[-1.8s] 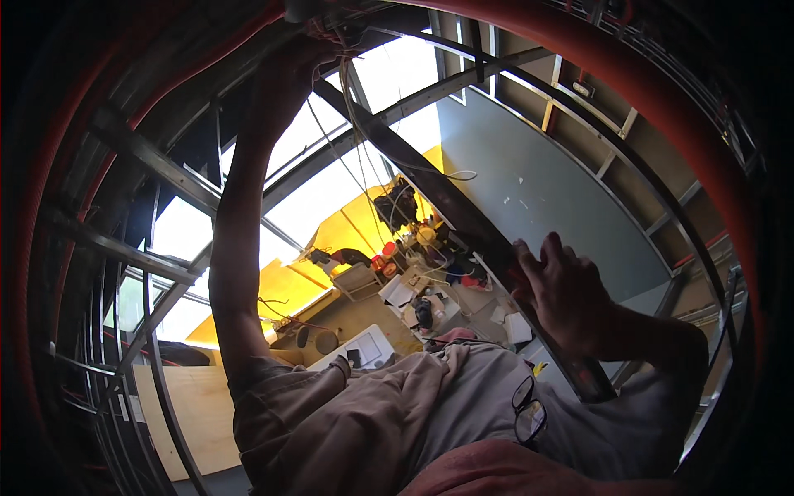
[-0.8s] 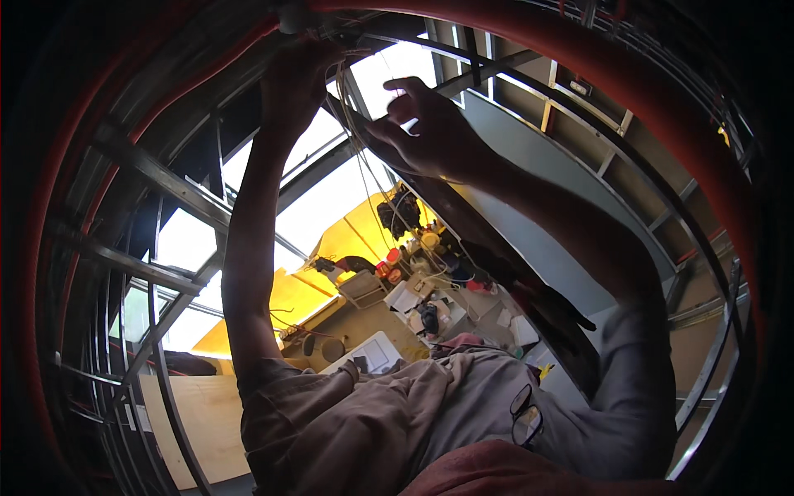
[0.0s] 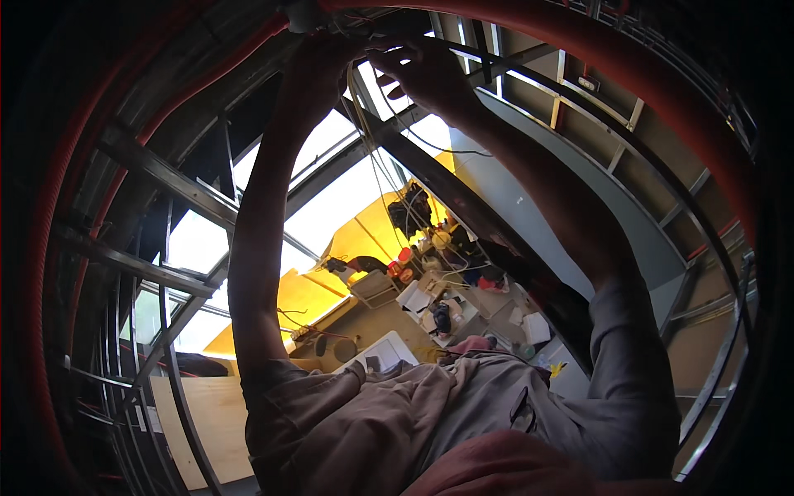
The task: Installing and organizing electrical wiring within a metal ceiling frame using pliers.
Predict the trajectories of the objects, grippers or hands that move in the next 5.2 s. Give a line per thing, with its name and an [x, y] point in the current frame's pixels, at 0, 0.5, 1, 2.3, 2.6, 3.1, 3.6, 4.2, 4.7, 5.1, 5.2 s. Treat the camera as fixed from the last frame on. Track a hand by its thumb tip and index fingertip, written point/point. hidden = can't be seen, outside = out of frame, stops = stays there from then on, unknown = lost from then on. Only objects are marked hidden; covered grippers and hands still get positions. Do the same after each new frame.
bundle of thin electrical wires: [355, 94] [356, 93] [359, 90] [363, 97] [362, 99] [364, 103] [363, 110] [359, 110] [363, 107] [362, 102] [365, 112]
left hand: [350, 54]/[371, 40] [353, 53]/[374, 40] [353, 54]/[377, 40] [375, 36]/[382, 40] [370, 34]/[383, 35] [366, 36]/[382, 35] [363, 36]/[387, 34] [357, 40]/[385, 30] [374, 42]/[382, 27] [356, 57]/[339, 36] [373, 50]/[381, 27]
right hand: [373, 59]/[376, 46] [386, 42]/[380, 35] [385, 53]/[379, 38] [390, 57]/[384, 52] [384, 63]/[383, 49] [392, 40]/[386, 48] [399, 48]/[381, 48] [391, 59]/[380, 37] [395, 48]/[373, 36] [404, 50]/[384, 38] [410, 52]/[387, 39]

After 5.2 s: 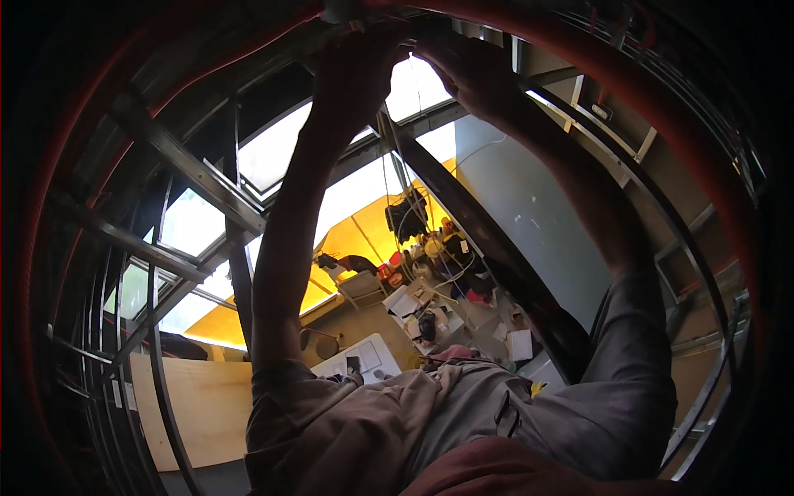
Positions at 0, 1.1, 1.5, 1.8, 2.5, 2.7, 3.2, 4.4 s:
bundle of thin electrical wires: [383, 114] [377, 105] [379, 104] [375, 104] [380, 95] [373, 96] [378, 93] [376, 103]
left hand: [399, 52]/[412, 30] [378, 46]/[407, 33] [386, 49]/[411, 37] [382, 44]/[401, 37] [394, 44]/[407, 38] [383, 44]/[396, 36] [389, 49]/[400, 38] [383, 52]/[396, 39]
right hand: [436, 59]/[416, 43] [394, 12]/[385, 27] [410, 21]/[402, 32] [414, 32]/[407, 39] [418, 32]/[415, 36] [409, 37]/[408, 40] [411, 37]/[413, 39] [392, 37]/[395, 32]

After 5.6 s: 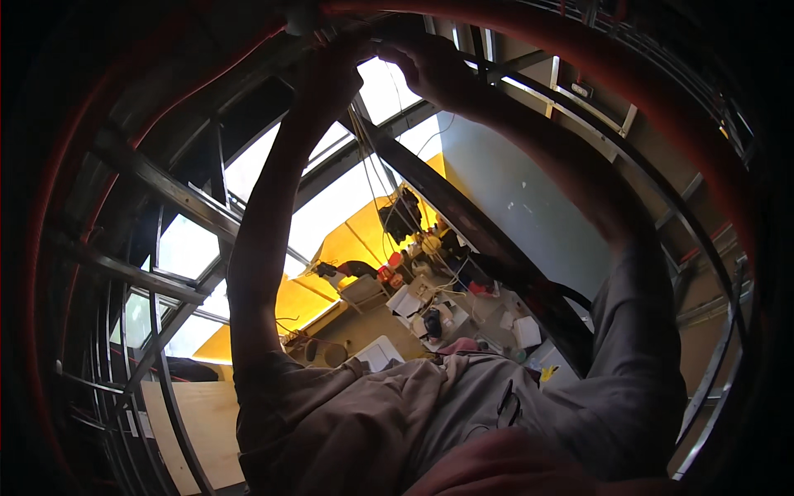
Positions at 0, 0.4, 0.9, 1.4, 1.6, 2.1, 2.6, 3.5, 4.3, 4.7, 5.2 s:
pliers with dark red handles: [522, 280] [522, 280] [522, 280] [522, 280] [522, 280] [522, 280] [537, 256] [450, 103] [444, 91] [448, 97] [469, 102]
left hand: [353, 56]/[380, 38] [357, 49]/[370, 34] [360, 44]/[377, 38] [357, 56]/[378, 36] [373, 44]/[382, 35] [361, 55]/[369, 46] [335, 75]/[330, 44] [363, 54]/[387, 43] [361, 50]/[389, 40] [354, 57]/[384, 40] [354, 56]/[369, 48]
right hand: [388, 55]/[372, 37] [382, 39]/[380, 29] [393, 34]/[385, 11] [375, 31]/[368, 27] [401, 41]/[402, 56] [544, 342]/[532, 262] [562, 278]/[551, 239] [461, 128]/[459, 110] [452, 110]/[454, 101] [444, 112]/[447, 105] [473, 115]/[473, 121]

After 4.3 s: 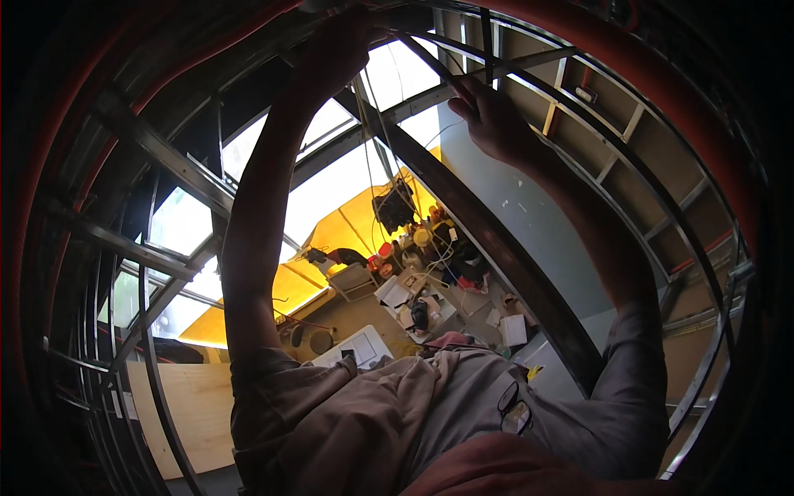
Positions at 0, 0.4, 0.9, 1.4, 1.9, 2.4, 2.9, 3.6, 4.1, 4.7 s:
pliers with dark red handles: [449, 79] [452, 85] [474, 91] [486, 40] [480, 39] [474, 39] [469, 39] [464, 36] [471, 36] [468, 43]
left hand: [371, 32]/[400, 24] [363, 39]/[394, 25] [362, 39]/[378, 31] [370, 25]/[392, 20] [365, 26]/[381, 18] [383, 27]/[393, 25] [371, 29]/[385, 22] [372, 38]/[382, 28] [365, 38]/[385, 28] [368, 35]/[379, 32]
right hand: [456, 98]/[459, 89] [448, 99]/[452, 92] [478, 103]/[477, 109] [521, 46]/[497, 10] [527, 48]/[494, 13] [514, 46]/[494, 7] [519, 51]/[487, 18] [469, 60]/[449, 44] [486, 43]/[465, 19] [489, 47]/[468, 18]

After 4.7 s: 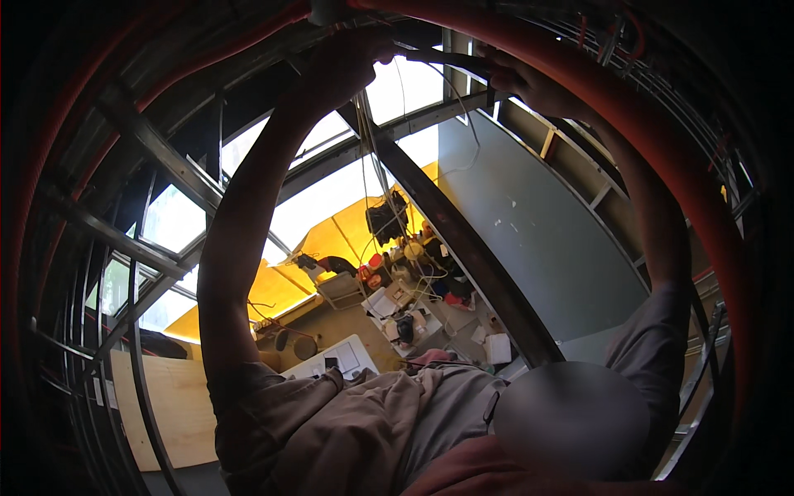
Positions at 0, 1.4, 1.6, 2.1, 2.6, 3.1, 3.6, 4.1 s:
pliers with dark red handles: [478, 66] [437, 107] [454, 103] [485, 90] [471, 89] [472, 85] [465, 116] [549, 139]
bundle of thin electrical wires: [363, 107] [369, 95] [372, 97] [374, 95] [375, 94] [372, 93] [381, 98] [384, 108]
left hand: [379, 50]/[390, 48] [372, 56]/[392, 52] [384, 46]/[400, 45] [392, 52]/[405, 50] [394, 45]/[401, 53] [387, 42]/[394, 53] [399, 54]/[416, 48] [402, 41]/[417, 29]
right hand: [498, 72]/[480, 41] [459, 122]/[446, 145] [476, 111]/[447, 118] [498, 101]/[485, 107] [482, 101]/[473, 109] [479, 91]/[471, 99] [490, 117]/[449, 135] [558, 136]/[549, 134]

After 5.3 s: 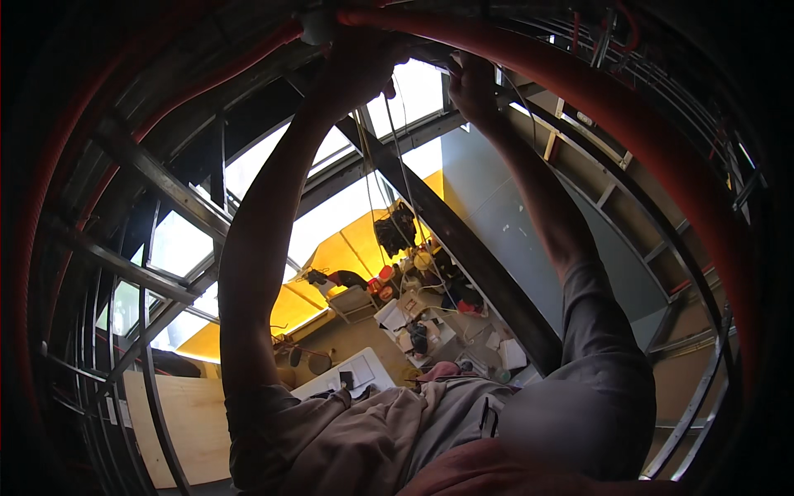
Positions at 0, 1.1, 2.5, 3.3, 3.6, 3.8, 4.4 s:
pliers with dark red handles: [449, 62] [440, 115] [440, 110] [440, 84] [436, 79] [436, 86] [471, 134]
bundle of thin electrical wires: [371, 119] [381, 137] [367, 120] [366, 120] [368, 117] [372, 118] [371, 133]
left hand: [411, 41]/[406, 54] [385, 63]/[401, 49] [368, 65]/[385, 55] [386, 49]/[390, 61] [398, 53]/[399, 59] [392, 63]/[405, 55] [378, 74]/[399, 56]
right hand: [456, 63]/[455, 51] [421, 124]/[423, 144] [439, 123]/[442, 106] [442, 80]/[437, 56] [436, 79]/[434, 61] [432, 93]/[435, 88] [462, 131]/[456, 150]

